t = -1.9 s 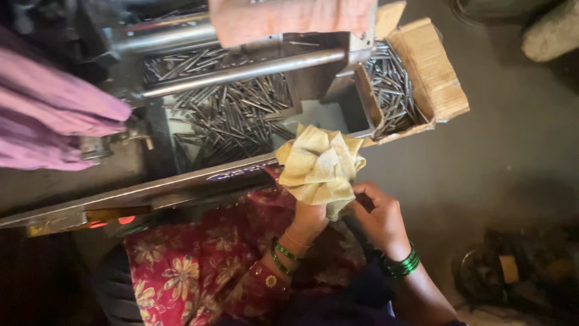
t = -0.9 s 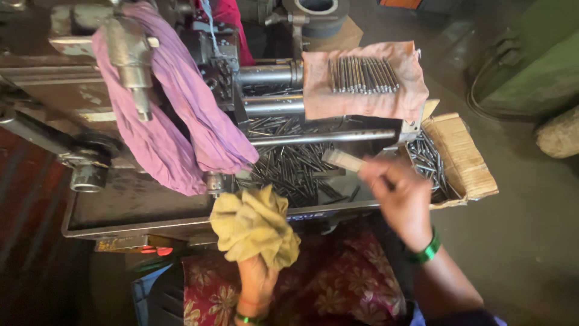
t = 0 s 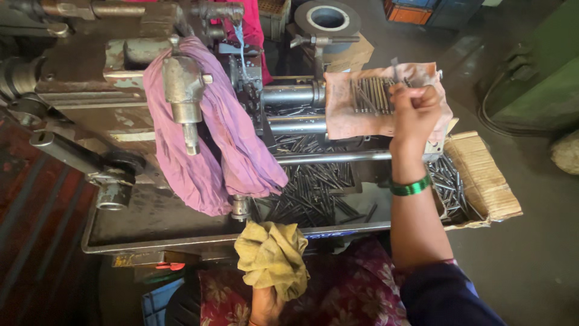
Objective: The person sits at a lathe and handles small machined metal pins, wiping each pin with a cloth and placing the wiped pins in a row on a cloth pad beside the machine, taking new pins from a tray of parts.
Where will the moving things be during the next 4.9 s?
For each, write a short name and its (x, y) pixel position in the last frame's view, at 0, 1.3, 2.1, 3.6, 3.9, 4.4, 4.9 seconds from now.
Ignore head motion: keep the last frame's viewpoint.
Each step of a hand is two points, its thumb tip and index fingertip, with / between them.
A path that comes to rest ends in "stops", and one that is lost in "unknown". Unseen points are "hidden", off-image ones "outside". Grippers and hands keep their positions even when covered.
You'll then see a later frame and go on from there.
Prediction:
right hand: (395, 86)/(400, 92) (262, 76)/(262, 76) (286, 70)/(285, 72) (275, 104)/(264, 86) (294, 194)/(287, 194) (282, 181)/(277, 173) (334, 173)/(323, 162)

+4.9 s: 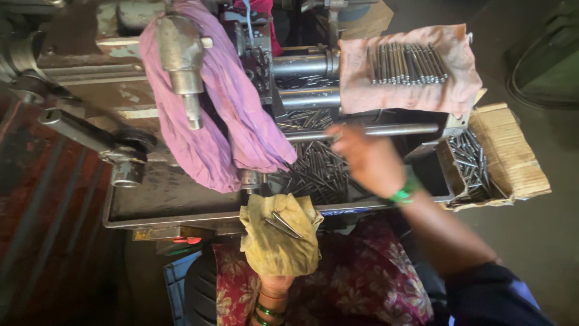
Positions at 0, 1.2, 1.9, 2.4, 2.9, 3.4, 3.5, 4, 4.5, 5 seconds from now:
yellow wiping cloth: (280, 235) (291, 245) (282, 241) (286, 241) (292, 240) (302, 237) (302, 233) (306, 235) (293, 240) (317, 245)
steel pin: (287, 224) (309, 234) (313, 254) (309, 244) hidden hidden hidden hidden hidden hidden
steel pin: (281, 228) (297, 236) hidden hidden hidden (306, 231) (310, 230) (350, 178) (396, 117) hidden
left hand: (257, 232)/(273, 213) (279, 245)/(292, 227) (284, 244)/(283, 230) (281, 242)/(281, 226) (276, 237)/(282, 220) (276, 233)/(301, 210) (282, 235)/(301, 213) (309, 236)/(304, 219) (278, 232)/(281, 219) (296, 230)/(314, 229)
right hand: (347, 144)/(335, 132) (321, 254)/(318, 240) (318, 261)/(318, 250) (321, 252)/(320, 246) (415, 100)/(418, 98) (337, 233)/(336, 224) (330, 247)/(333, 236) (334, 262)/(338, 256) (406, 146)/(414, 145) (391, 127)/(407, 110)

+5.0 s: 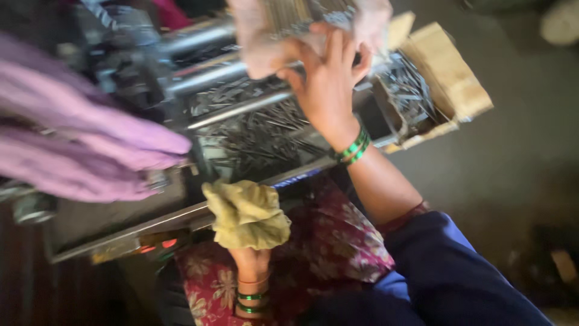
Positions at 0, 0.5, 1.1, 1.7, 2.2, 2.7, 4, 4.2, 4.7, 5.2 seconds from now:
yellow wiping cloth: (247, 215) (252, 208) (281, 201) (285, 199) (286, 198) (286, 198) (271, 212) (264, 212) (228, 220) (206, 219)
small bunch of steel pins: hidden hidden hidden hidden (432, 97) hidden (270, 190) (255, 195) hidden hidden
left hand: (221, 206)/(240, 200) (239, 213)/(240, 193) (308, 210)/(262, 183) (311, 211)/(263, 182) (312, 209)/(264, 180) (309, 209)/(273, 179) (250, 210)/(265, 188) (251, 214)/(256, 192) (223, 212)/(232, 214) (189, 213)/(207, 213)
right hand: (291, 76)/(298, 53) (439, 108)/(437, 103) (410, 111)/(415, 110) (401, 98)/(408, 95) (425, 100)/(426, 97) (429, 98)/(426, 91) (286, 215)/(271, 211) (284, 227)/(267, 212) (297, 138)/(286, 136) (271, 1)/outside

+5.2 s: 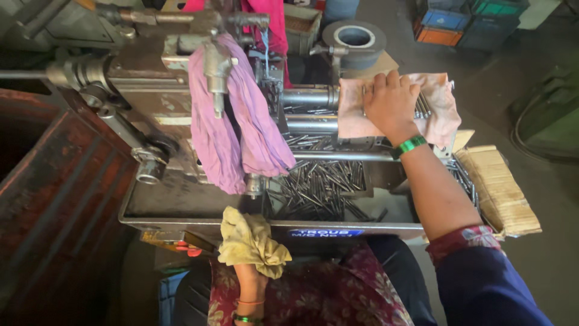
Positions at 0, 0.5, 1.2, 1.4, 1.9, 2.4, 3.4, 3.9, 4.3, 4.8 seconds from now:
steel pin: hidden (300, 82) (267, 75) (273, 80) (269, 78) (302, 86) (274, 79) hidden hidden hidden
steel pin: hidden hidden (345, 104) (345, 104) (345, 104) (345, 104) (345, 104) (345, 104) (356, 120) hidden
left hand: (240, 231)/(255, 237) (241, 220)/(251, 227) (244, 220)/(248, 218) (244, 222)/(245, 217) (243, 223)/(255, 224) (241, 223)/(254, 225) (241, 219)/(254, 223) (240, 216)/(251, 221) (244, 221)/(256, 225) (250, 223)/(259, 224)
right hand: (371, 92)/(379, 84) (314, 84)/(314, 80) (269, 77)/(273, 79) (282, 77)/(284, 79) (278, 74)/(282, 83) (309, 64)/(305, 70) (284, 77)/(276, 83) (296, 104)/(298, 82) (355, 123)/(355, 114) (408, 111)/(410, 103)

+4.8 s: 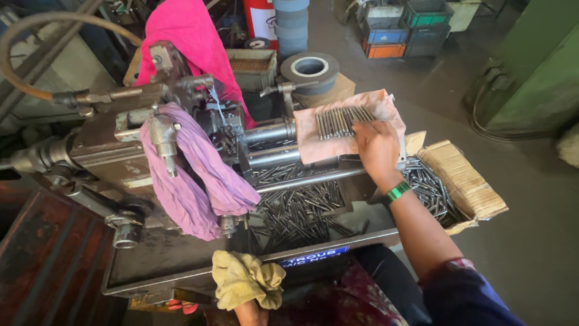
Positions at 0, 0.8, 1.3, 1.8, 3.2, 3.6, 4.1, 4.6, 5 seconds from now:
yellow wiping cloth: (247, 280) (270, 275) (305, 247) (297, 257) (291, 274) (291, 265) (292, 266) stops
small bunch of steel pins: hidden hidden hidden hidden (297, 261) (305, 264) (308, 263) (313, 261) (312, 260)
left hand: (237, 265)/(246, 264) (267, 258)/(275, 258) (297, 240)/(299, 227) (284, 253)/(290, 237) (272, 283)/(286, 259) (282, 270)/(282, 253) (285, 271)/(288, 255) stops
right hand: (358, 128)/(358, 122) (331, 200)/(340, 174) (333, 246)/(329, 224) (320, 276)/(310, 241) (317, 276)/(317, 269) (319, 277)/(319, 268) (316, 274)/(312, 258) (318, 270)/(314, 259) (316, 268)/(311, 258)

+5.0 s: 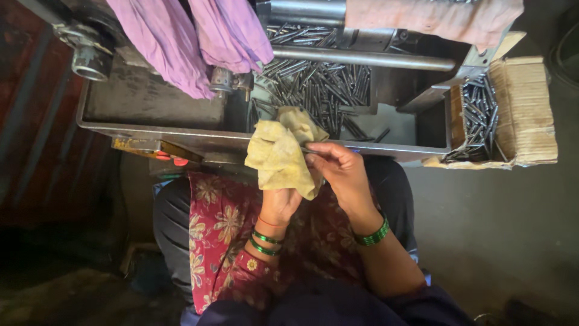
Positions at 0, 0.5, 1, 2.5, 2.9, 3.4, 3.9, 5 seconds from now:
yellow wiping cloth: (284, 154) (242, 149) (241, 151) (226, 162) (234, 159) (231, 157) (234, 158) (113, 185)
small bunch of steel pins: (308, 149) (312, 139) (356, 71) outside hidden hidden hidden hidden
steel pin: hidden hidden hidden hidden outside outside (362, 81) (368, 102)
left hand: (279, 156)/(286, 140) (229, 154)/(239, 137) (227, 153)/(237, 135) (219, 142)/(225, 146) (238, 146)/(232, 147) (230, 145)/(229, 145) (223, 143)/(227, 142) (54, 184)/(72, 165)
right hand: (311, 159)/(308, 147) (333, 146)/(330, 136) (369, 95)/(374, 84) outside outside outside (364, 105)/(366, 87) (364, 110)/(364, 98)

